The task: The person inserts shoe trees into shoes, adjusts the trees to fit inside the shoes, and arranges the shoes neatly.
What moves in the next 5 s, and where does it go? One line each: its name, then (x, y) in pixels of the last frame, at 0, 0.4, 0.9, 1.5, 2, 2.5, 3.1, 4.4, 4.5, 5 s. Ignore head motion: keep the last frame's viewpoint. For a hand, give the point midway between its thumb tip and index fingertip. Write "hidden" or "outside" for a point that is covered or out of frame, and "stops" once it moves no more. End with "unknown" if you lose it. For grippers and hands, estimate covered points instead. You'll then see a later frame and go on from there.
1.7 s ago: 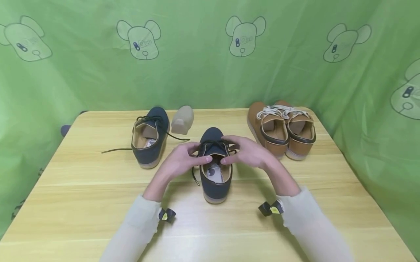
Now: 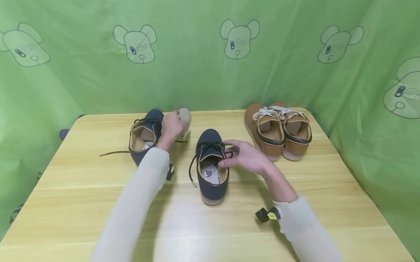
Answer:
beige shoe tree: (183, 120) (182, 121) (183, 120) (184, 121) (184, 123) (183, 120) (185, 123) (191, 161) (191, 161) (191, 170)
left hand: (193, 116) (191, 120) (191, 122) (193, 122) (194, 123) (192, 119) (193, 119) (193, 155) (193, 156) (194, 163)

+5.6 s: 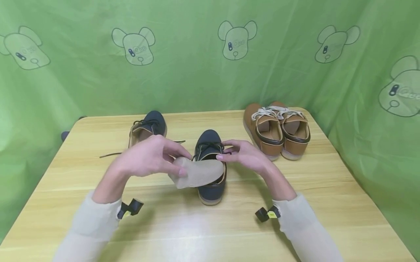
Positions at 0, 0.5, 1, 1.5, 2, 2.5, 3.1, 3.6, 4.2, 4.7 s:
beige shoe tree: (197, 172) (201, 175) (202, 174) (206, 171) (206, 172) (207, 172) (209, 169) (208, 166) stops
left hand: (199, 166) (203, 169) (207, 170) (216, 165) (218, 167) (218, 166) (222, 163) (220, 160) (214, 156) (213, 156)

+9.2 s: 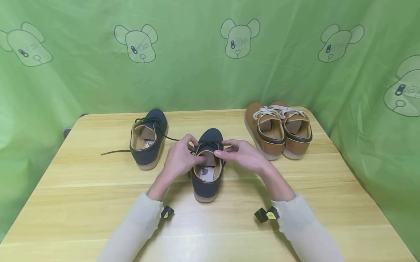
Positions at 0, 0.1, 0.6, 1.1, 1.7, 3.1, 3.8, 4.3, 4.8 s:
navy lace-up shoe: (207, 167) (207, 167) (208, 167) (208, 167) (208, 167) (205, 167) (206, 167) (206, 165) (199, 156)
left hand: (213, 152) (213, 152) (213, 152) (212, 152) (211, 152) (205, 156) (205, 163) (199, 162) (195, 153)

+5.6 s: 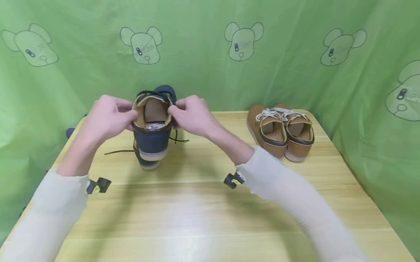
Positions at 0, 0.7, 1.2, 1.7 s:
navy lace-up shoe: (154, 123) (109, 123) (110, 131) (121, 136)
left hand: (151, 115) (106, 116) (107, 126) (119, 132)
right hand: (182, 116) (133, 117) (131, 129) (139, 136)

